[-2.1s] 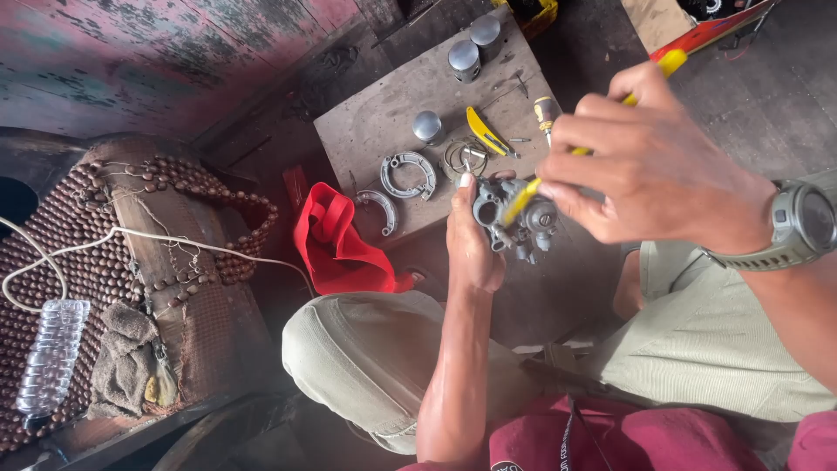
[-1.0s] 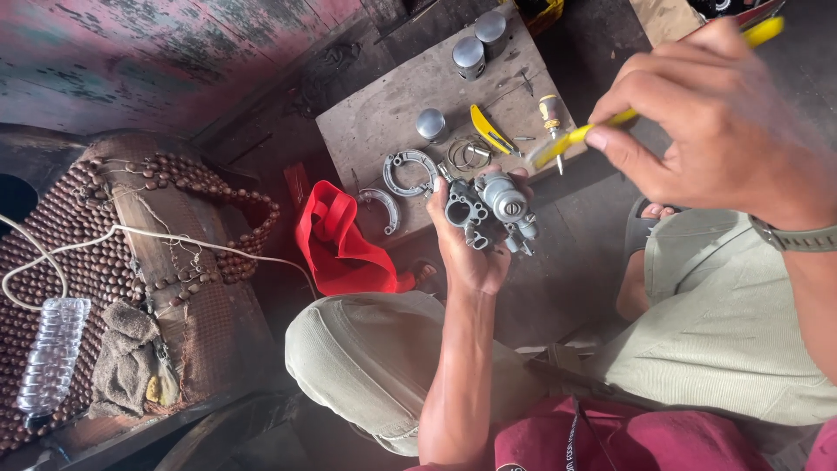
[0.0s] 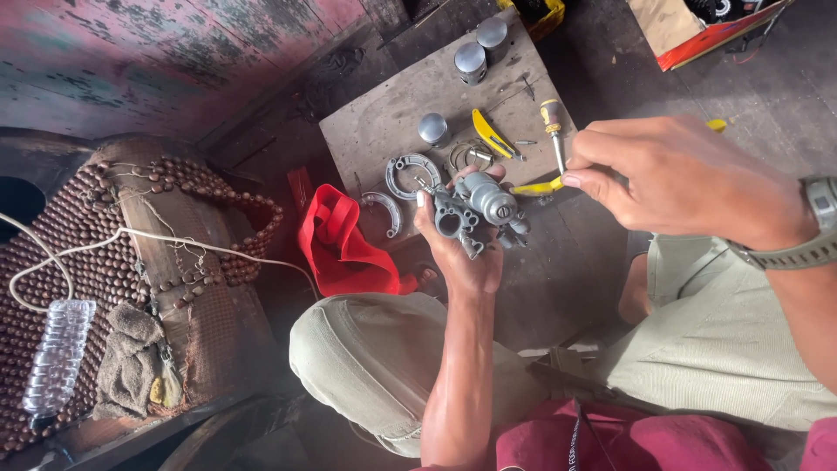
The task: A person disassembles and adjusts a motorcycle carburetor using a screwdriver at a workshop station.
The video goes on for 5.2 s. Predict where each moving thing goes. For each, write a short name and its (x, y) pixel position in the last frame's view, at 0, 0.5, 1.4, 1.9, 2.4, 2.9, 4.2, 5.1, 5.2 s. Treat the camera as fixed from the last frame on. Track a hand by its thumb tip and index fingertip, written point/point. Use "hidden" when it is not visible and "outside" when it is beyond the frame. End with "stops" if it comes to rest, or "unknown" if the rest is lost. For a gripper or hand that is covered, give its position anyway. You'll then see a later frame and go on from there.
grey metal carburetor: (479, 212) (485, 213) (499, 211) (490, 207) (491, 207) (486, 208) (452, 208) stops
yellow toothbrush: (605, 164) (602, 138) (631, 123) (615, 157) (612, 159) (626, 192) (542, 221) stops
left hand: (419, 194)/(479, 168) (427, 189)/(488, 170) (441, 183)/(500, 170) (432, 187)/(480, 161) (429, 187)/(498, 166) (424, 190)/(489, 164) (400, 212)/(435, 191) (394, 219)/(429, 181) (398, 218)/(434, 181)
right hand: (576, 176)/(599, 179) (574, 148)/(577, 138) (595, 125)/(606, 123) (586, 186)/(596, 179) (585, 181)/(598, 171) (604, 214)/(612, 207) (551, 218)/(551, 222) (554, 224)/(569, 228) (551, 218)/(560, 223)

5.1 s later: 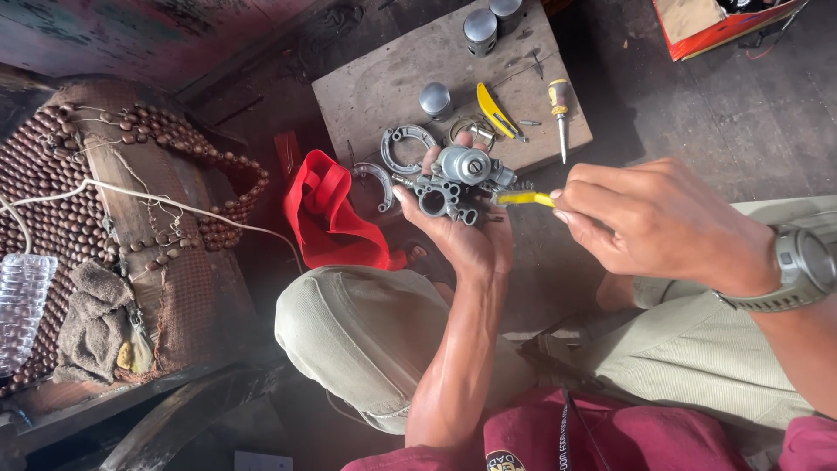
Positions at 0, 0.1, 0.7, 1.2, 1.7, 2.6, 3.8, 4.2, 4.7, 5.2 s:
grey metal carburetor: (460, 184) (465, 184) (485, 199) (462, 184) (438, 198) (455, 216) (485, 205) (491, 207) (504, 207) (514, 214)
yellow toothbrush: (579, 203) (579, 197) (638, 155) (626, 92) (544, 135) (519, 118) stops
yellow and black screwdriver: (560, 115) (560, 115) (560, 115) (560, 115) (560, 115) (561, 113) hidden (431, 260) (474, 238) (481, 256)
left hand: (396, 190)/(437, 151) (400, 189)/(442, 152) (413, 184)/(465, 154) (395, 178)/(444, 153) (376, 193)/(428, 166) (392, 199)/(445, 177) (425, 186)/(463, 178) (434, 187)/(470, 179) (448, 182)/(489, 179) (461, 183)/(503, 186)
right hand: (567, 207)/(583, 212) (565, 200)/(574, 206) (629, 158)/(639, 158) (623, 104)/(613, 87) (534, 130)/(531, 123) (556, 112)/(579, 91) (525, 129)/(576, 96) (534, 149)/(597, 114) (535, 202)/(594, 142) (550, 219)/(530, 165)

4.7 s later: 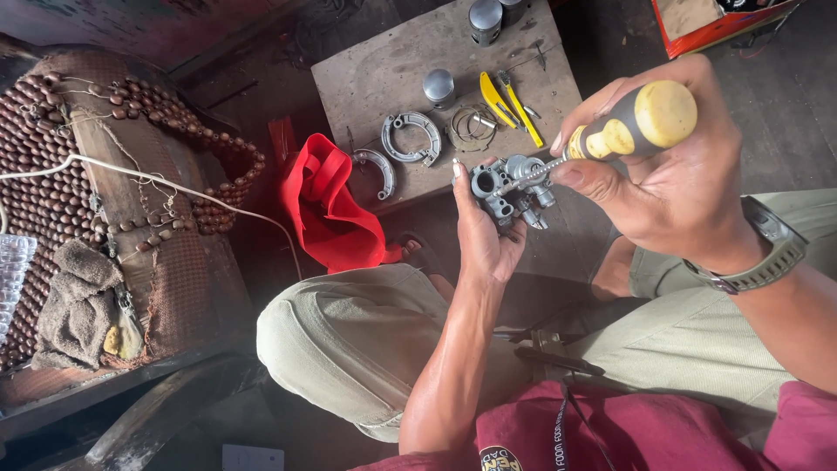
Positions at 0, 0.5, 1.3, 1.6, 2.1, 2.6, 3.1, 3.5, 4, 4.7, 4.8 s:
grey metal carburetor: (511, 191) (521, 198) (537, 209) (533, 208) (527, 195) (541, 188) (551, 187) (555, 176) (583, 171) (592, 183) (592, 182)
yellow and black screwdriver: (581, 144) (577, 170) (545, 221) (552, 203) (605, 136) (733, 64) (760, 55) (813, 66) outside outside outside
left hand: (456, 165)/(496, 163) (469, 165)/(511, 170) (490, 174)/(538, 178) (487, 173)/(537, 178) (483, 162)/(520, 167) (501, 152)/(543, 155) (508, 148)/(553, 153) (521, 135)/(562, 144) (537, 127)/(583, 133) (556, 130)/(600, 136) (557, 128)/(601, 132)
right hand: (560, 173)/(622, 112) (574, 191)/(554, 136) (530, 202)/(551, 189) (539, 185)/(539, 183) (529, 189)/(554, 165) (563, 174)/(571, 158) (590, 153)/(571, 157) (576, 172)/(604, 144) (657, 118)/(635, 115) (614, 128)/(617, 142) (636, 95)/(642, 127)

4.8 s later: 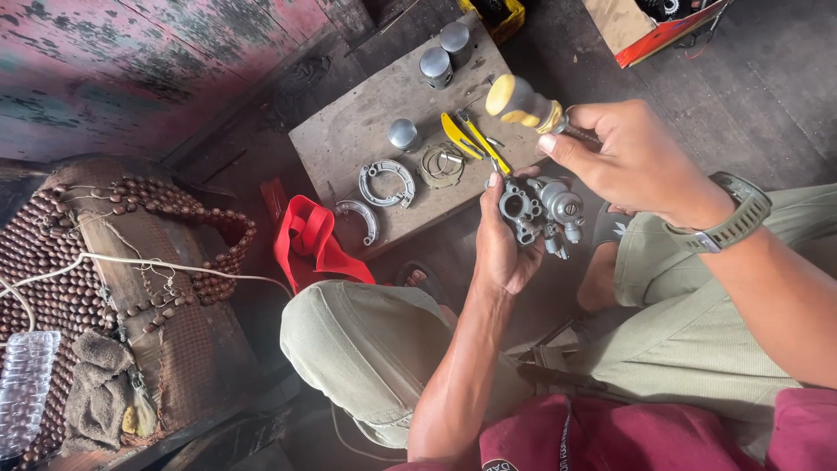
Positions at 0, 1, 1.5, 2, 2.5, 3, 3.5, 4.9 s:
grey metal carburetor: (540, 213) (537, 214) (519, 195) (532, 193) (527, 198) (523, 202) (520, 206) (506, 211)
yellow and black screwdriver: (555, 122) (541, 134) (603, 85) (615, 119) (579, 146) (552, 167) (535, 162) (525, 168)
left hand: (497, 170)/(541, 166) (497, 158)/(551, 180) (468, 166)/(513, 162) (481, 156)/(526, 156) (481, 159)/(519, 169) (482, 165)/(520, 171) (479, 173)/(523, 158) (466, 186)/(503, 193)
right hand: (554, 136)/(566, 164) (529, 160)/(530, 175) (581, 115)/(540, 122) (577, 159)/(539, 146) (544, 171)/(520, 168) (522, 183)/(533, 177) (511, 192)/(523, 178) (502, 195)/(500, 188)

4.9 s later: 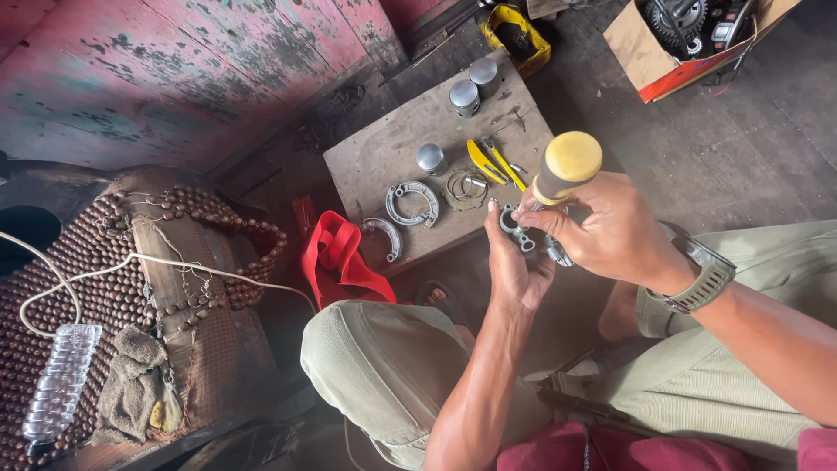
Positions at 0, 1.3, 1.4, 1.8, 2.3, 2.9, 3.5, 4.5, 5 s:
grey metal carburetor: (528, 233) (530, 233) (528, 234) (530, 236) (527, 235) (536, 225) (530, 227) (514, 235) (510, 221)
yellow and black screwdriver: (549, 190) (540, 189) (542, 179) (536, 179) (545, 190) (597, 152) (505, 223) (515, 225) (502, 235)
left hand: (491, 208)/(526, 216) (498, 211)/(527, 224) (499, 204)/(525, 220) (496, 202)/(514, 226) (494, 200)/(520, 220) (492, 197)/(529, 200) (485, 208)/(517, 209) (474, 199)/(511, 199) (476, 201)/(513, 200)
right hand: (527, 213)/(525, 207) (514, 212)/(501, 209) (525, 206)/(528, 189) (529, 209)/(509, 205) (527, 214)/(499, 202) (570, 179)/(553, 210) (509, 235)/(517, 220) (512, 224)/(507, 221) (509, 238)/(497, 212)

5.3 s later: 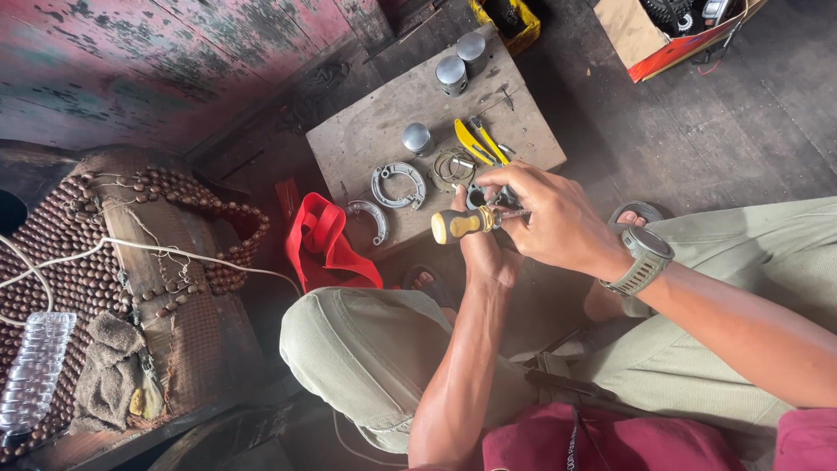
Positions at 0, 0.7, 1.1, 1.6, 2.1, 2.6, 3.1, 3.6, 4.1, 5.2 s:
grey metal carburetor: (494, 201) (489, 201) (464, 207) (425, 226) (447, 221) (468, 212) (478, 215) (472, 211) (464, 211) (413, 214)
yellow and black screwdriver: (488, 218) (509, 159) (510, 118) (483, 165) (498, 107) (526, 51) (577, 104) (592, 131) (567, 147) (526, 241)
small metal carburetor jet: hidden (515, 140) (498, 147) (491, 160) (485, 173) stops
left hand: (460, 187)/(494, 187) (445, 178)/(477, 179) (423, 198)/(452, 184) (381, 217)/(415, 207) (404, 208)/(435, 194) (423, 191)/(473, 175) (429, 194)/(481, 179) (421, 196)/(472, 176) (416, 195)/(463, 176) (362, 214)/(411, 180)
right hand: (497, 211)/(480, 190) (504, 163)/(498, 117) (504, 130)/(513, 105) (489, 173)/(491, 153) (487, 121)/(494, 112) (537, 55)/(531, 53) (595, 106)/(585, 86) (592, 138)/(595, 113) (580, 158)/(603, 111) (538, 242)/(512, 226)

